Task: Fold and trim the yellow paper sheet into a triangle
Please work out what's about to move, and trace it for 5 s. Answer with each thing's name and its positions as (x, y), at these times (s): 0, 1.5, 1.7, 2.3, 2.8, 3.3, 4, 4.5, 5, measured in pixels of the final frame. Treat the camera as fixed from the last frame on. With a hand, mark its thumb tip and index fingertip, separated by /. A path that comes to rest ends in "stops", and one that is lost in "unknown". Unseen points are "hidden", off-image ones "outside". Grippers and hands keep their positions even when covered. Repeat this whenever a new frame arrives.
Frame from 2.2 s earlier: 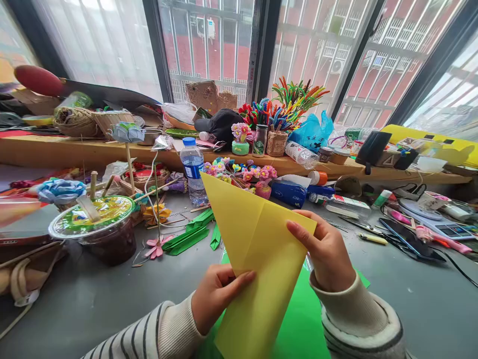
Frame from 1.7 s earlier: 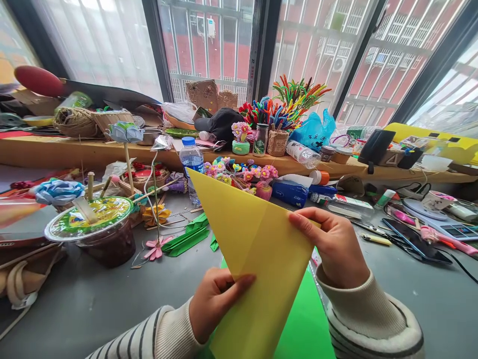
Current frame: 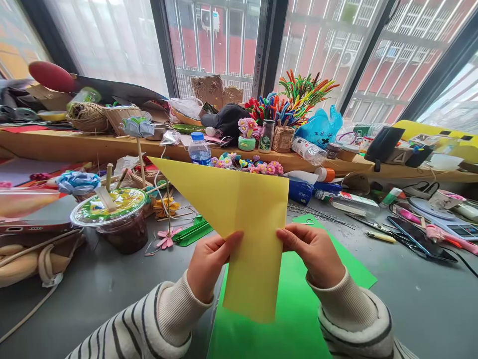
yellow paper sheet: (245, 223) (258, 239) (256, 240) (255, 241) (244, 221) (239, 203) (235, 197) (232, 196) (291, 304)
left hand: (242, 235)/(247, 239) (254, 249)/(260, 256) (255, 251)/(261, 257) (253, 250)/(258, 258) (243, 231)/(247, 231) (243, 219)/(247, 220) (243, 219)/(245, 219) (237, 215)/(240, 214) (267, 283)/(284, 277)
right hand: (278, 233)/(274, 235) (293, 210)/(288, 208) (295, 210)/(295, 211) (301, 205)/(297, 207) (269, 240)/(269, 249) (269, 247)/(271, 254) (269, 253)/(273, 255) (272, 249)/(274, 254) unknown

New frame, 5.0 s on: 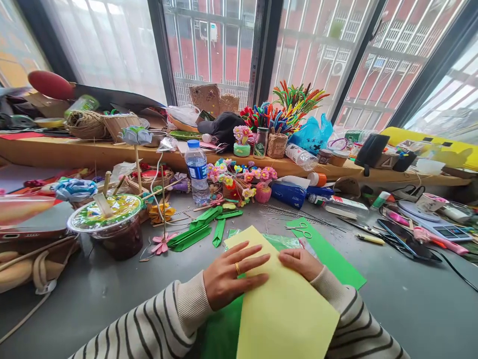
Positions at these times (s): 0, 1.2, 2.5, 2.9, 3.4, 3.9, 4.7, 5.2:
yellow paper sheet: (280, 304) (259, 313) (263, 301) (259, 316) (257, 325) (256, 328) (246, 316) (245, 318)
left hand: (257, 284)/(275, 279) (251, 263)/(251, 252) outside/(291, 303) (272, 295)/(273, 259) (273, 292)/(272, 254) (272, 289)/(272, 252) unknown

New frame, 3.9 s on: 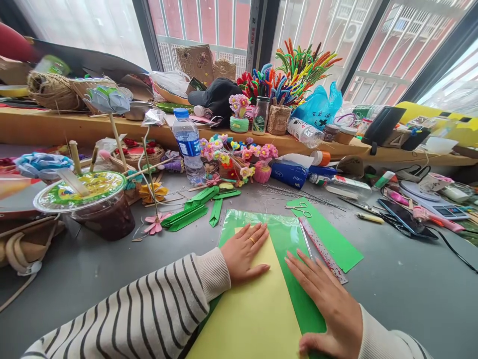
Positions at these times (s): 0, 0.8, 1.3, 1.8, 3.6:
yellow paper sheet: (252, 302) (242, 291) (242, 293) (252, 286) (249, 286)
right hand: (293, 336)/(288, 264) (301, 310)/(280, 291) (318, 337)/(293, 319) (299, 277)/(289, 272) (290, 272)/(275, 265)

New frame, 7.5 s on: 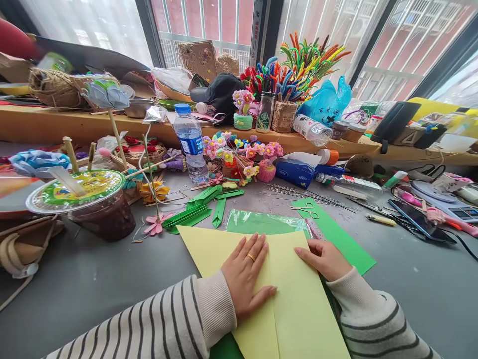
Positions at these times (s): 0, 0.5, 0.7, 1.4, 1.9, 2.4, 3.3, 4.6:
yellow paper sheet: (269, 287) (247, 287) (240, 284) (245, 284) (242, 282) (241, 281) (241, 275) (246, 289)
left hand: (276, 288)/(271, 243) (260, 264)/(263, 246) (218, 247)/(226, 226) (272, 271)/(277, 241) unknown
right hand: (295, 245)/(297, 255) (274, 333)/(264, 279) (268, 348)/(261, 280) (283, 322)/(272, 283) (281, 308)/(269, 278) (277, 275)/(267, 257) (272, 241)/(265, 228) (281, 272)/(268, 264)

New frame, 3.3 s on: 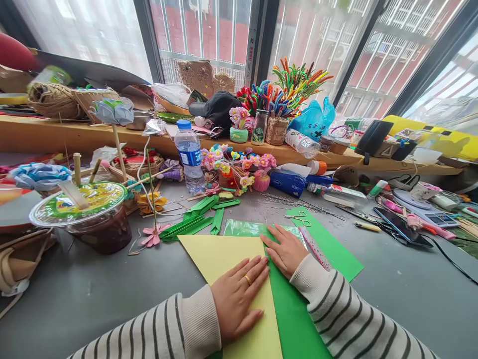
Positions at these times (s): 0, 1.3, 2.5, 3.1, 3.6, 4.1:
yellow paper sheet: (239, 284) (244, 298) stops
left hand: (262, 315)/(272, 271) (262, 267)/(263, 241) stops
right hand: (268, 250)/(261, 237) (277, 279)/(264, 272) (304, 342)/(279, 318) outside/(282, 338) outside/(287, 358) outside

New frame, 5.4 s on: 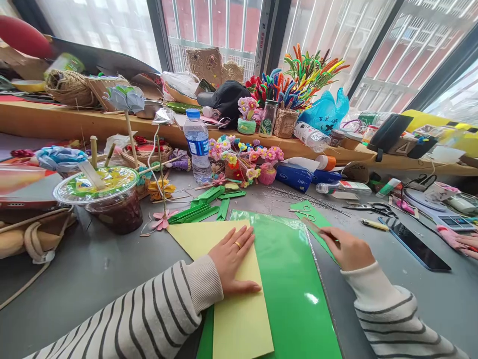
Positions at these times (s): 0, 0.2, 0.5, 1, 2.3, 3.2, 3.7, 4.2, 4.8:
yellow paper sheet: (232, 279) (231, 277) (242, 269) (240, 259) hidden (241, 259) (246, 274) (243, 273) (242, 270)
pink patterned ruler: (323, 232) (304, 241) (297, 231) (280, 230) (304, 286) (302, 279) (333, 332) (308, 276) (300, 262)
left hand: (262, 292)/(256, 236) (259, 292)/(257, 237) (269, 267)/(259, 229) (251, 238)/(255, 221) unknown
right hand: (321, 236)/(316, 234) (306, 242)/(304, 243) (292, 233)/(286, 236) (272, 232)/(266, 233) (302, 300)/(288, 291) (296, 294)/(285, 285) (341, 354)/(317, 329) (308, 284)/(294, 273) (293, 272)/(281, 265)

